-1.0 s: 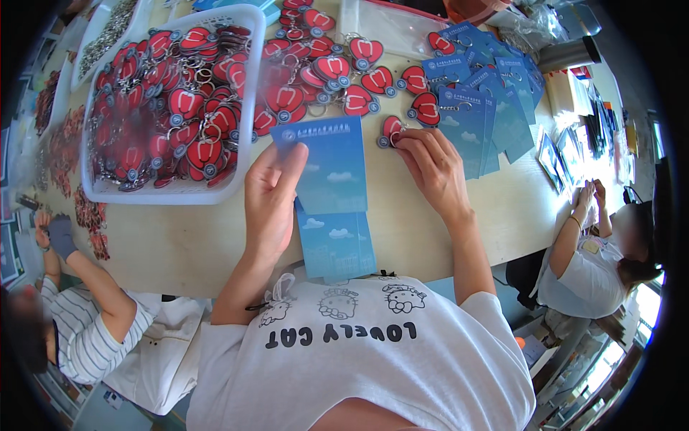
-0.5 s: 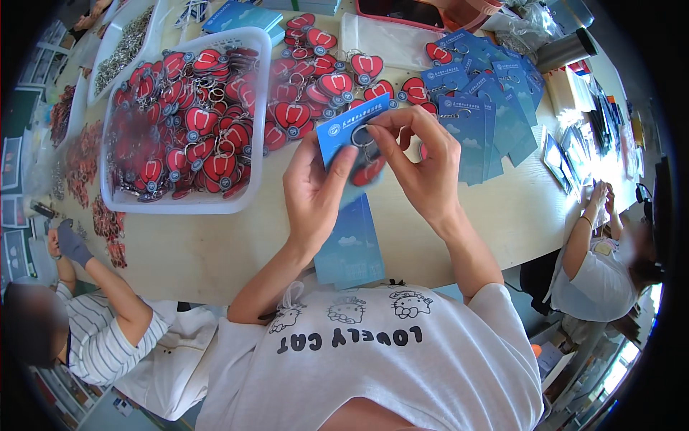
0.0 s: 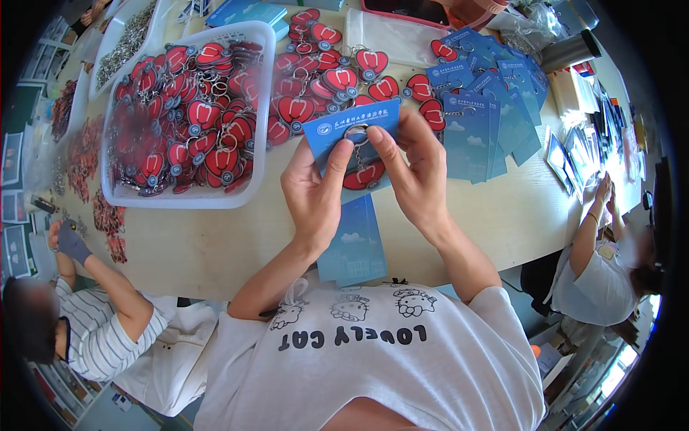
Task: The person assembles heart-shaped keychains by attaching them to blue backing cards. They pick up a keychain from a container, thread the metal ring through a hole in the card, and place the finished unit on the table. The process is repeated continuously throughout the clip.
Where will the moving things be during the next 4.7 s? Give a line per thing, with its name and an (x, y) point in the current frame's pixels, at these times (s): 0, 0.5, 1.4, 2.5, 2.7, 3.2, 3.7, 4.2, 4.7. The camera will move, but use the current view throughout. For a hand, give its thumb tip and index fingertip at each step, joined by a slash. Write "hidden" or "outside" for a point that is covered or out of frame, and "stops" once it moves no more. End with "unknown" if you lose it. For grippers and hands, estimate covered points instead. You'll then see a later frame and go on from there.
blue backing card: (354, 145) (466, 129) (448, 100) stops
red heart keychain: (364, 176) (429, 117) (409, 76) stops
blue backing card: (352, 239) (352, 239) (330, 234) (362, 155) (358, 157) (356, 160) (463, 89) stops
red heart keychain: (432, 114) (415, 120) (389, 129) (366, 184) (364, 188) (361, 197) (467, 60) stops
blue backing card: hidden hidden hidden (333, 219) (333, 219) (333, 219) (333, 219) (332, 205) (352, 157)
red heart keychain: hidden hidden hidden hidden hidden hidden (381, 157) (381, 157) (353, 191)
left hand: (344, 145)/(342, 122) (339, 200)/(318, 159) (317, 214)/(301, 202) (353, 153)/(346, 129) (351, 152)/(344, 129) (352, 157)/(330, 117) (298, 223)/(282, 212) (305, 187)/(297, 172) (333, 155)/(312, 132)
right hand: (370, 130)/(377, 117) (474, 110)/(486, 92) (387, 155)/(381, 136) (376, 139)/(386, 122) (375, 137)/(408, 92) (376, 150)/(392, 83) (481, 101)/(506, 75) (420, 165)/(424, 157) (388, 156)/(391, 151)

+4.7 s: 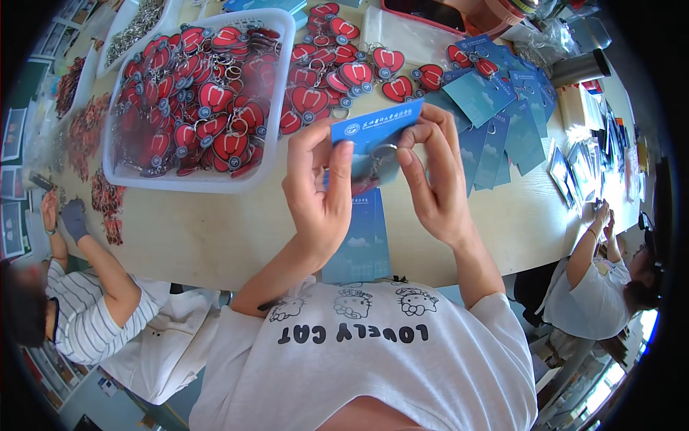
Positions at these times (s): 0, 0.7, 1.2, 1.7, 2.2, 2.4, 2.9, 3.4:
blue backing card: (375, 145) (367, 153) (361, 163) (368, 163) (372, 167) (432, 164) (520, 133) (541, 106)
red heart keychain: (363, 184) (369, 189) (367, 196) (369, 198) (371, 211) (409, 193) (511, 100) (533, 78)
red heart keychain: (397, 88) (397, 88) (397, 88) (397, 88) (397, 88) (397, 88) (398, 89) (396, 111)
pile of blue cards with keychains: (503, 121) (503, 121) (503, 121) (503, 121) (503, 121) (503, 121) (503, 121) (525, 117)
left hand: (348, 146)/(328, 121) (357, 157)/(353, 133) (355, 159)/(349, 135) (357, 159)/(357, 135) (369, 159)/(350, 114) (361, 182)/(344, 134) (332, 208)/(313, 180) (324, 209)/(314, 193)
right hand: (401, 153)/(404, 147) (381, 152)/(411, 105) (382, 157)/(395, 137) (389, 147)/(389, 140) (386, 152)/(386, 125) (454, 146)/(460, 117) (397, 82)/(410, 47) (475, 128)/(478, 89)

